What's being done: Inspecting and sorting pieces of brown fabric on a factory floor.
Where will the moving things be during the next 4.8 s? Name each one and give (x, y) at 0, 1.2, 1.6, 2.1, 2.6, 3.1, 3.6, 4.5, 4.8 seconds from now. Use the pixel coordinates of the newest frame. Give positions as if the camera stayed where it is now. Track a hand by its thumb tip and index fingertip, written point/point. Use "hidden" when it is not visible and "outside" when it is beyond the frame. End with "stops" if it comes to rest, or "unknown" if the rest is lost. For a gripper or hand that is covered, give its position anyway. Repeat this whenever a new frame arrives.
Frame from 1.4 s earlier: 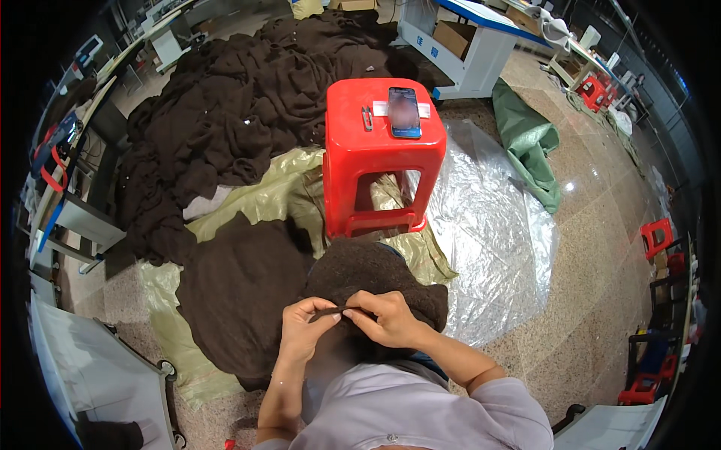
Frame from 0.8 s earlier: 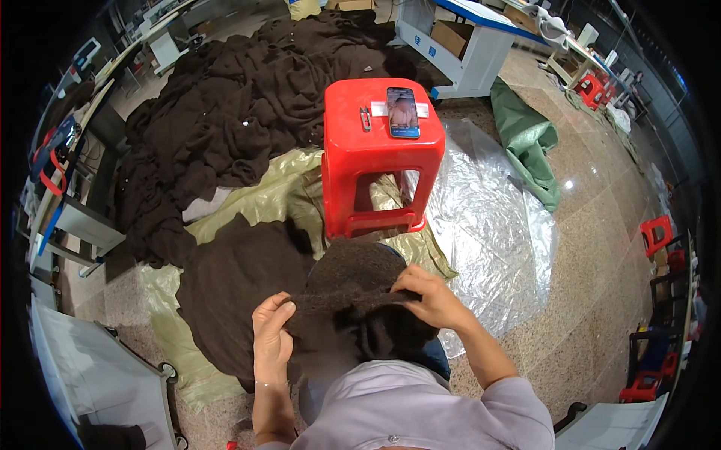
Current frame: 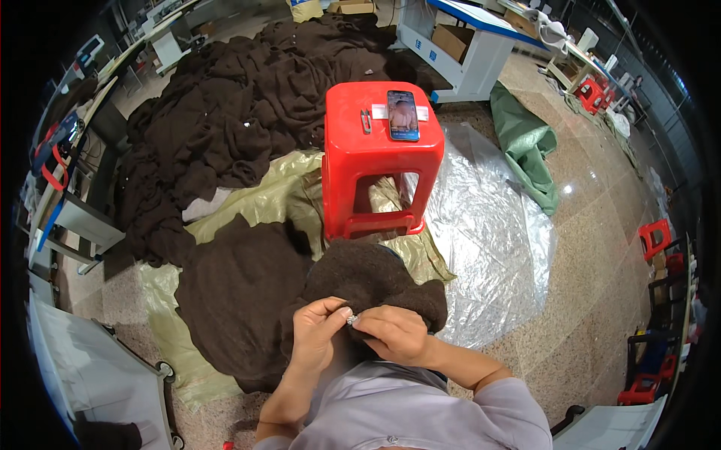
brown knit garment: (366, 295) (360, 294) (359, 295) (355, 305) (362, 298) (362, 295) (360, 304) (361, 295) (359, 293)
left hand: (344, 312)/(345, 301) (337, 321)/(336, 320) (336, 318)/(341, 305) (299, 329)/(294, 323) (341, 327)/(341, 321) (342, 329)/(342, 321) (304, 311)/(304, 302) (341, 314)/(342, 306) (340, 319)/(337, 311)
right hand: (364, 331)/(360, 320) (354, 337)/(360, 328) (374, 309)/(366, 300) (404, 310)/(399, 294) (350, 337)/(358, 331) (351, 324)/(356, 321) (370, 325)/(368, 303) (363, 328)/(355, 322) (362, 328)/(353, 315)

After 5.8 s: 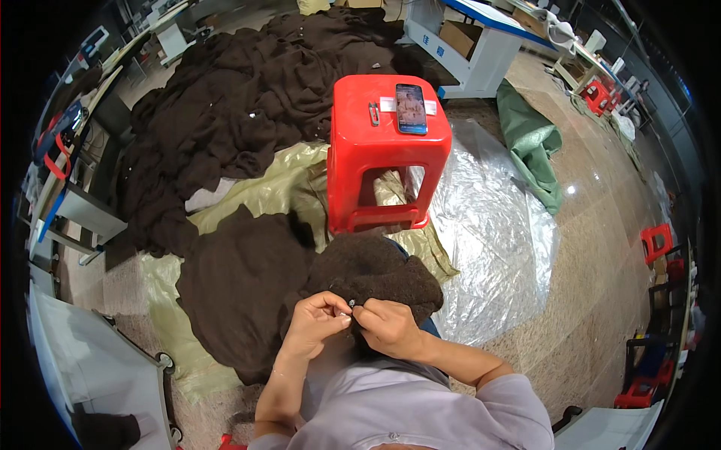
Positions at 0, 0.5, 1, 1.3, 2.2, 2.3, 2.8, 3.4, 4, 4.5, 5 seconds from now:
brown knit garment: (367, 286) (343, 297) (364, 334) (229, 194) hidden hidden hidden hidden hidden hidden hidden
brown knit garment: (241, 288) (241, 288) (241, 288) (241, 288) (247, 288) (248, 290) (243, 308) (273, 286) (302, 292) (382, 325) (384, 306)
left hand: (347, 317)/(347, 308) (339, 329)/(336, 318) (355, 346)/(359, 322) (137, 132)/(125, 113) (264, 349)/(257, 347) (253, 343)/(250, 343) (231, 294)/(238, 284) (264, 256)/(271, 250) (288, 280)/(285, 269) (245, 358)/(244, 345) (342, 327)/(337, 318)
right hand: (362, 319)/(361, 317) (377, 319)/(356, 288) (395, 324)/(387, 306) (398, 271)/(393, 251) (355, 324)/(344, 321) (337, 336)/(311, 332) (373, 404)/(378, 400) (312, 289)/(317, 260) (359, 308)/(349, 294) (615, 353)/(615, 337) (579, 271)/(580, 271)

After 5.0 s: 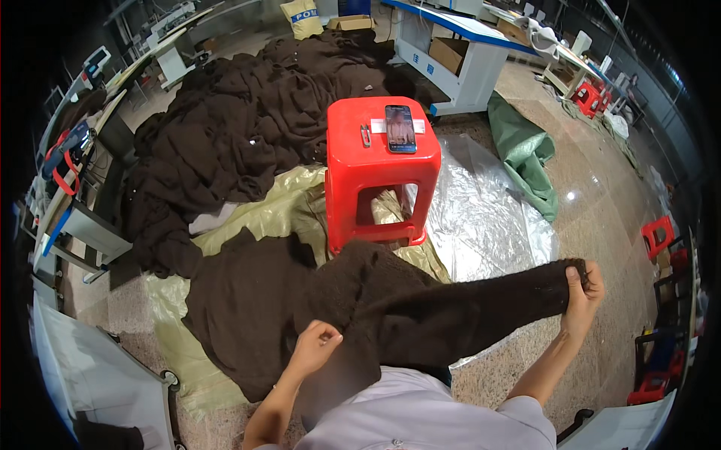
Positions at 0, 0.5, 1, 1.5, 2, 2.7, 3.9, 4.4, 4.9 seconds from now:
brown knit garment: (377, 315) (370, 306) (370, 300) (368, 301) (371, 303) (369, 303) (370, 302) (367, 306) (368, 300)
left hand: (342, 340)/(336, 332) (335, 318)/(331, 311) (337, 328)/(336, 313) (329, 319)/(328, 310) (327, 310)/(329, 303) (330, 325)/(334, 320) (334, 321)/(334, 314) (324, 327)/(323, 325) (335, 335)/(333, 330)
right hand: (567, 267)/(567, 268) (406, 354)/(395, 351) (354, 342)/(346, 332) (347, 336)/(340, 327) (339, 348)/(336, 343) (347, 342)/(344, 329) (348, 321)/(351, 316) (348, 318)/(345, 289) (338, 329)/(343, 323)

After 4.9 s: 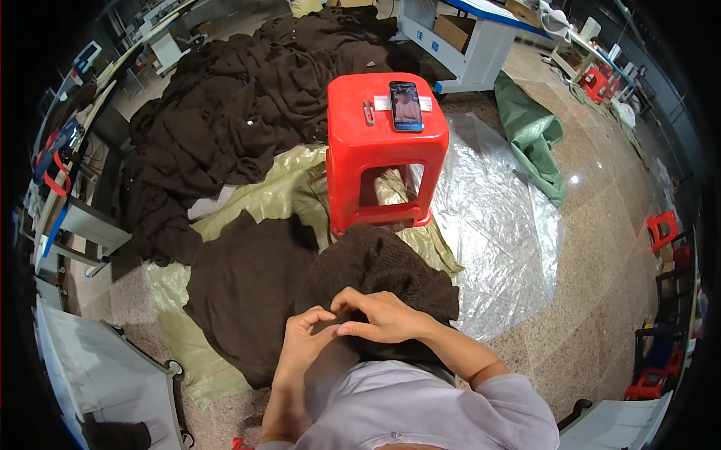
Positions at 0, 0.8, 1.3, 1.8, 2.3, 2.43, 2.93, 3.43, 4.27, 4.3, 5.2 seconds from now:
left hand: (340, 328)/(337, 322) (339, 320)/(339, 314) (312, 310)/(313, 301) (313, 300)/(315, 297) (341, 311)/(341, 307) (343, 313)/(339, 307) (346, 321)/(341, 318) (343, 316)/(347, 305) (329, 316)/(329, 311) (331, 317)/(331, 311) (309, 310)/(308, 301)
right hand: (343, 324)/(348, 316) (346, 319)/(346, 314) (363, 330)/(363, 305) (398, 303)/(387, 290) (362, 326)/(353, 317) (364, 323)/(354, 314) (359, 334)/(357, 324) (363, 317)/(365, 314) (348, 316)/(354, 312) (348, 316)/(354, 313) (359, 322)/(356, 307)

